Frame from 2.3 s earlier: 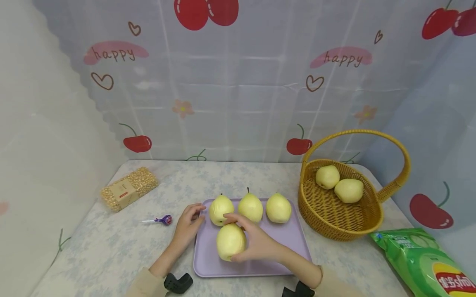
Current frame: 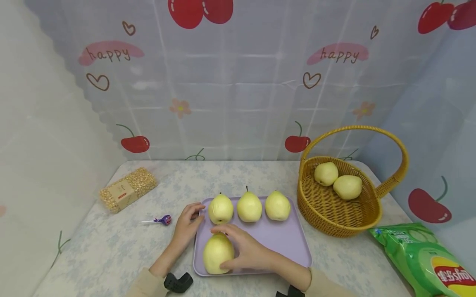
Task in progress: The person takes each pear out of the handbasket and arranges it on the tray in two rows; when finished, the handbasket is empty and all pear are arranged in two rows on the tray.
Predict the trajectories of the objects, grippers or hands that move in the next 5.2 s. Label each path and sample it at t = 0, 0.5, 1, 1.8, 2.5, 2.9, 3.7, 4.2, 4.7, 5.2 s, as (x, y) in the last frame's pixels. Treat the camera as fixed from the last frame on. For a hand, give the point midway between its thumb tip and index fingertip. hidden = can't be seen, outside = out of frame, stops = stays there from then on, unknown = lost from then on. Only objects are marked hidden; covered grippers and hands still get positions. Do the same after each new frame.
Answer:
yellow pear: (347, 186) (347, 186) (347, 186) (347, 186) (348, 187) (348, 187) (346, 192) (345, 194) (343, 183) (331, 179)
right hand: (217, 247) (221, 236) (261, 195) (348, 165) (354, 170) (353, 173) (347, 180) (344, 184) (343, 173) (332, 169)

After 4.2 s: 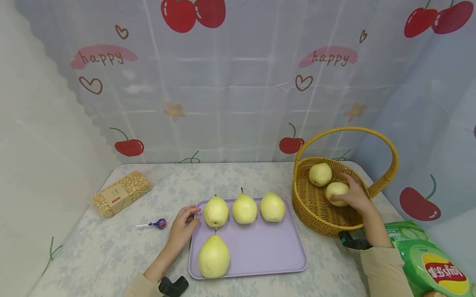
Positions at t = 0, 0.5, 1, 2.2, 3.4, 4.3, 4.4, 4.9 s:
yellow pear: (338, 194) (335, 183) (323, 179) (258, 232) (251, 249) (247, 252) (250, 250) (251, 250)
right hand: (337, 184) (336, 173) (325, 169) (254, 225) (242, 243) (244, 239) (246, 238) (247, 236)

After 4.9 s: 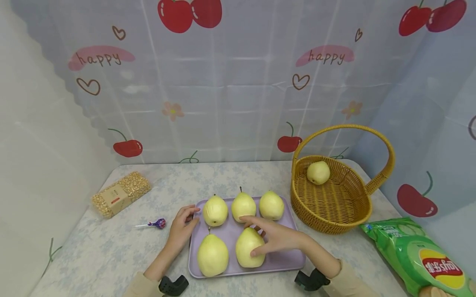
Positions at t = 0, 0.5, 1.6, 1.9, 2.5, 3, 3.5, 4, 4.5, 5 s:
right hand: (246, 234) (259, 208) (324, 142) (323, 147) (324, 151) (322, 154) (321, 158) (318, 164) (316, 166) (317, 158)

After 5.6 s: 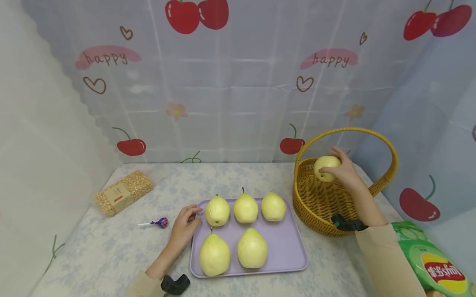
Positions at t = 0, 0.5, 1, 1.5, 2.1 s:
yellow pear: (326, 168) (319, 183) (301, 213) (288, 233) (286, 239)
right hand: (327, 157) (319, 172) (297, 204) (285, 225) (282, 233)

